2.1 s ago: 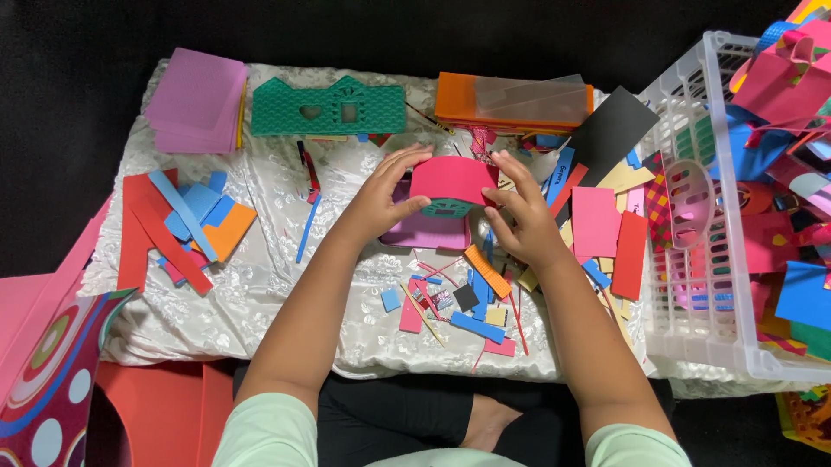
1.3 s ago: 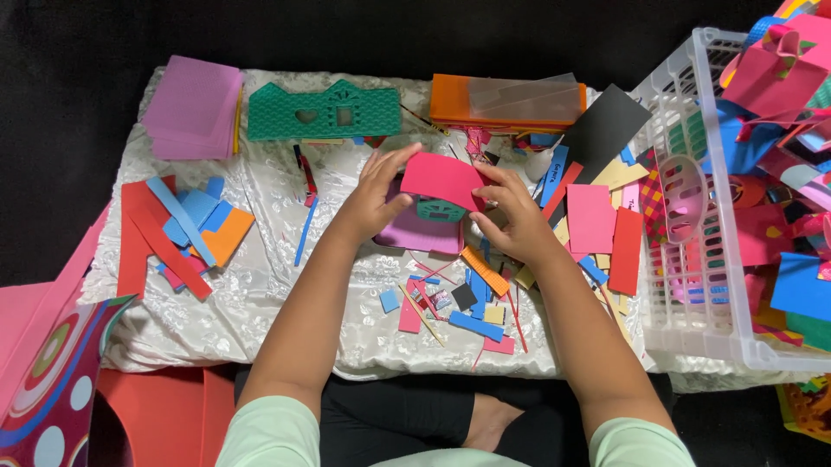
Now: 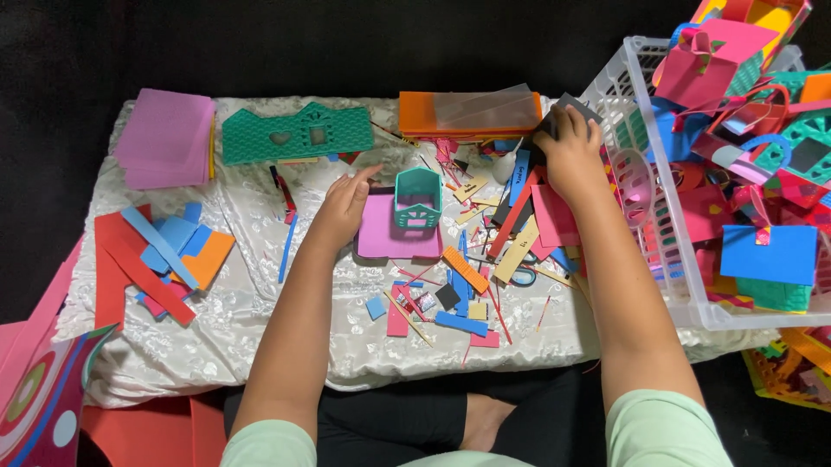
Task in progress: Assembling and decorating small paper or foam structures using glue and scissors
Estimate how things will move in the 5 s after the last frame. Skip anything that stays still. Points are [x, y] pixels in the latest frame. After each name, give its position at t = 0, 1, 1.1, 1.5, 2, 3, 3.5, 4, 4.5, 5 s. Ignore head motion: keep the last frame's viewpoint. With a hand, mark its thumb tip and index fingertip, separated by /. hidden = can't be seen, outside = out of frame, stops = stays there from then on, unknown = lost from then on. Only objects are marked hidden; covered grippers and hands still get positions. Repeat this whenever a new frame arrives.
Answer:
orange foam sheet: [467, 112] [467, 112] [467, 112] [467, 112] [467, 112] [463, 119] [465, 106] [462, 136] [456, 276] [463, 281]
translucent plastic sheets: [484, 108] [484, 108] [484, 108] [484, 108] [484, 108] [473, 120] [480, 103] [485, 134] [471, 275] [486, 293]
left hand: [360, 177]/[379, 167] [363, 179]/[378, 171] [362, 179]/[377, 171] [360, 177]/[379, 169] [352, 170]/[379, 165] [348, 172]/[378, 166] [350, 171]/[375, 167] [326, 166]/[355, 155] [337, 159]/[349, 151] [337, 252]/[335, 227]
right hand: [553, 147]/[536, 139] [549, 188]/[534, 174] [551, 188]/[534, 176] [547, 192]/[538, 172] [500, 127]/[500, 89] [497, 149]/[487, 104] [509, 130]/[502, 81] [527, 174]/[514, 98] [499, 307]/[490, 249] [466, 321]/[460, 264]

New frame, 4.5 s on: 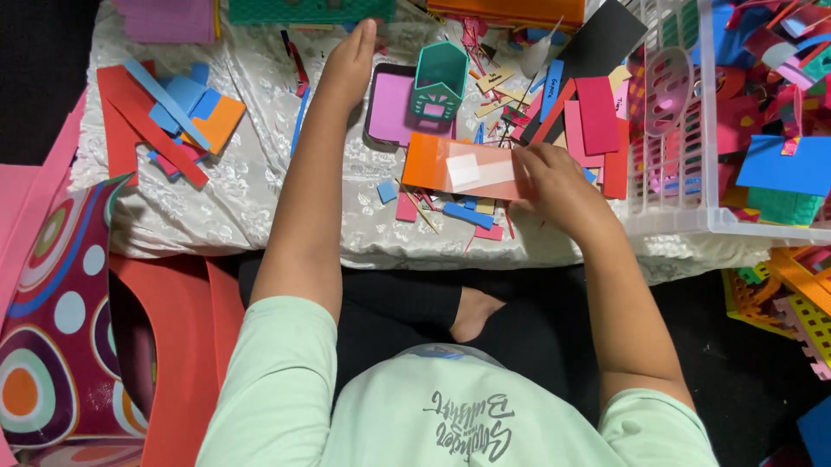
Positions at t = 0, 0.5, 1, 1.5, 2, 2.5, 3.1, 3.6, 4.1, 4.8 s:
orange foam sheet: [480, 170] [487, 178] [487, 183] stops
translucent plastic sheets: [496, 171] [508, 191] [516, 194] [522, 190] [521, 203] [522, 202] [524, 201] [524, 197] [523, 185] [484, 180]
left hand: [369, 28]/[380, 27] [363, 127]/[363, 101] [361, 137]/[363, 117] stops
right hand: [517, 211]/[517, 151] [481, 223]/[484, 164] [493, 222]/[479, 171] [487, 214]/[475, 169] [496, 217]/[484, 180] [503, 222]/[478, 181] [502, 212]/[489, 187] [495, 202]/[488, 185] [508, 183]/[500, 174] [503, 184]/[492, 178]

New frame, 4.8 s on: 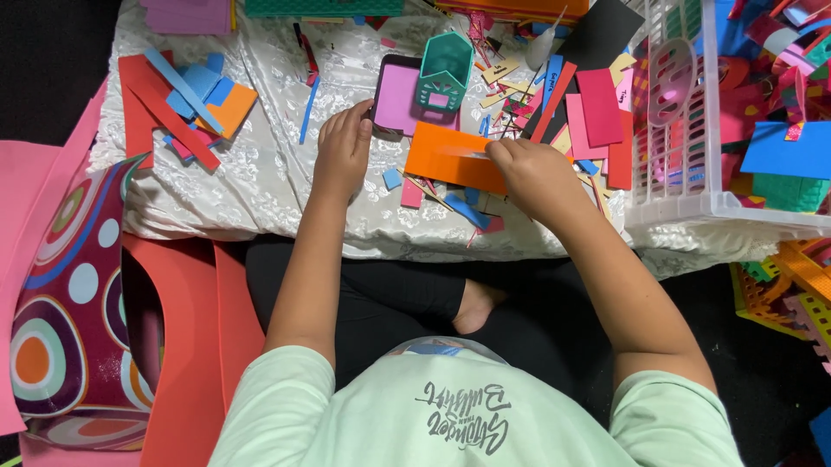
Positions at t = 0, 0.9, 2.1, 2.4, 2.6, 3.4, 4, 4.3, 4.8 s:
orange foam sheet: [483, 161] [483, 161] [483, 161] [483, 161] [483, 161] [483, 161] [483, 161] [483, 166] [524, 124]
translucent plastic sheets: [486, 152] [544, 144] [490, 154] [532, 73] outside outside outside stops
left hand: [367, 118]/[372, 101] [366, 118]/[372, 101] [367, 119]/[372, 102] [367, 125]/[370, 106] [370, 127]/[370, 106] [369, 122]/[376, 108] [371, 119]/[380, 107] [368, 123]/[376, 108] [377, 138]/[379, 118]
right hand: [505, 158]/[494, 152] [534, 156]/[547, 138] [530, 174]/[512, 153] [565, 91]/[553, 66] outside [527, 16]/[521, 5] [495, 123]/[496, 80] [477, 201]/[478, 147] [513, 165]/[534, 104]

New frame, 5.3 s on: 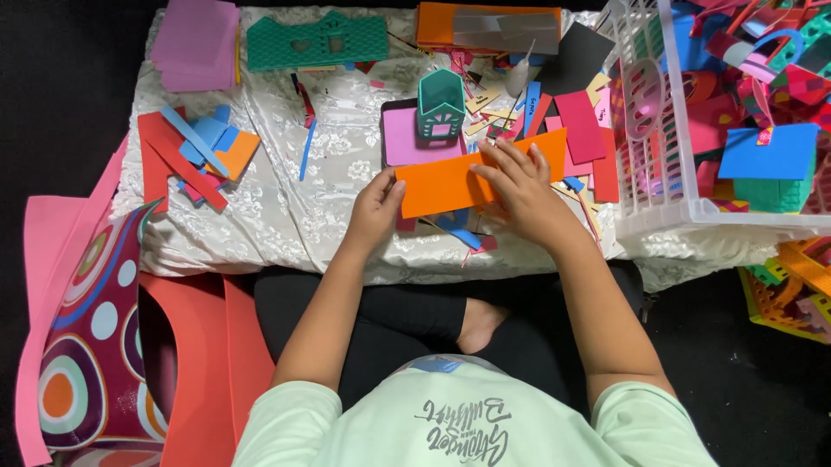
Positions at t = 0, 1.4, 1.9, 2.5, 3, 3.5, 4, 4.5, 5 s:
orange foam sheet: [480, 175] [460, 140] [458, 143] [455, 141] [453, 139] [449, 146] [460, 165] stops
left hand: [401, 186]/[411, 168] [429, 173]/[431, 143] [429, 174]/[431, 148] [428, 170]/[430, 148] [428, 166]/[430, 143] [418, 161]/[419, 141] [427, 169]/[431, 150] stops
right hand: [489, 208]/[475, 167] [457, 180]/[442, 160] [451, 181]/[439, 160] [448, 182]/[437, 157] [440, 182]/[432, 157] [456, 185]/[462, 143] [493, 163]/[480, 154] stops

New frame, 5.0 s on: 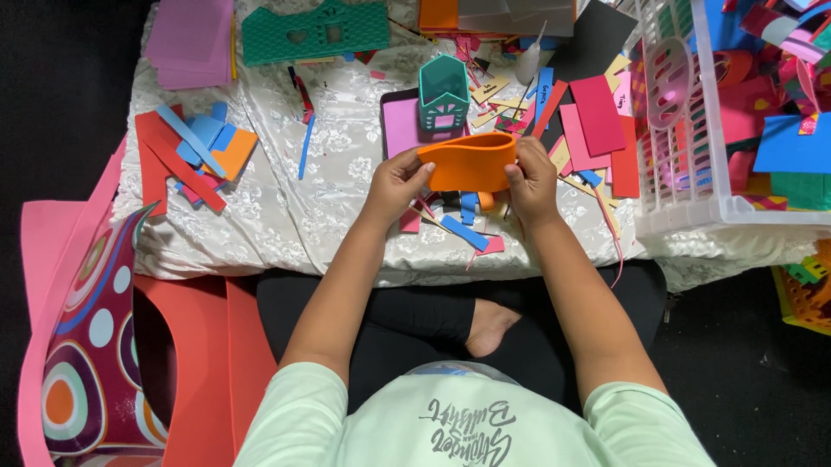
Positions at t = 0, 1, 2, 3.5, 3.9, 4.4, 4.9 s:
orange foam sheet: [467, 163] [465, 164] [446, 102] [489, 116] [464, 70] [476, 80] [431, 47]
black-handled scissors: hidden hidden [546, 160] [527, 86] [530, 98] [568, 114] [536, 80]
left hand: [431, 167]/[435, 147] [429, 167]/[432, 143] [409, 122]/[408, 100] [492, 129]/[475, 72] [450, 98]/[418, 46] [453, 122]/[440, 94] [403, 80]/[423, 100]
right hand: [506, 165]/[496, 160] [540, 139]/[515, 160] [555, 174]/[558, 156] [506, 104]/[505, 100] [534, 81]/[517, 98] [541, 98]/[576, 76] [524, 81]/[509, 59]

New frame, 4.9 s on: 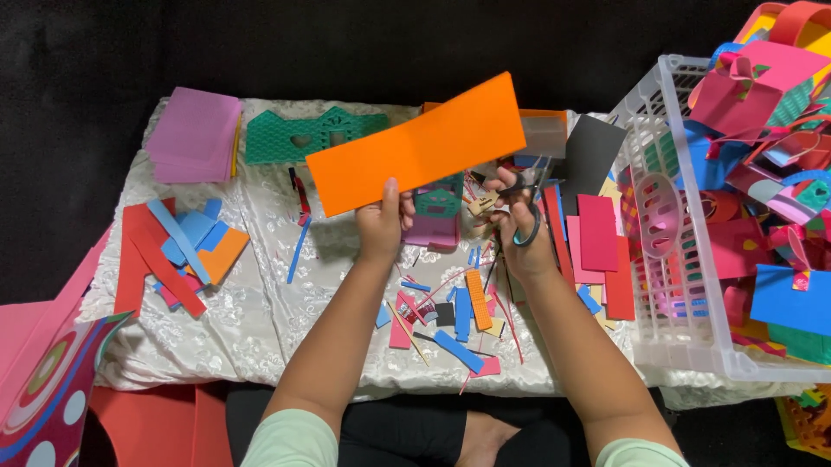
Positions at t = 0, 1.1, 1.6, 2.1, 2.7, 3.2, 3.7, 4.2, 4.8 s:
orange foam sheet: [417, 148] [458, 177] [463, 177] [461, 176] [457, 178] [459, 180] [464, 186] [462, 184] [473, 193]
black-handled scissors: [528, 198] [462, 239] [464, 239] [463, 239] [459, 238] [461, 239] [464, 237] [462, 238] [471, 236]
left hand: [387, 179]/[407, 198] [431, 206]/[435, 213] [437, 217]/[435, 199] [437, 218]/[434, 200] [433, 215]/[433, 201] [436, 220]/[432, 201] [440, 227]/[432, 201] [439, 228]/[432, 202] [443, 231]/[443, 209]
right hand: [516, 203]/[499, 170] [449, 248]/[443, 247] [451, 243]/[445, 248] [449, 241]/[447, 249] [445, 237]/[446, 254] [449, 237]/[448, 251] [451, 237]/[450, 249] [445, 238]/[447, 250] [456, 236]/[455, 248]

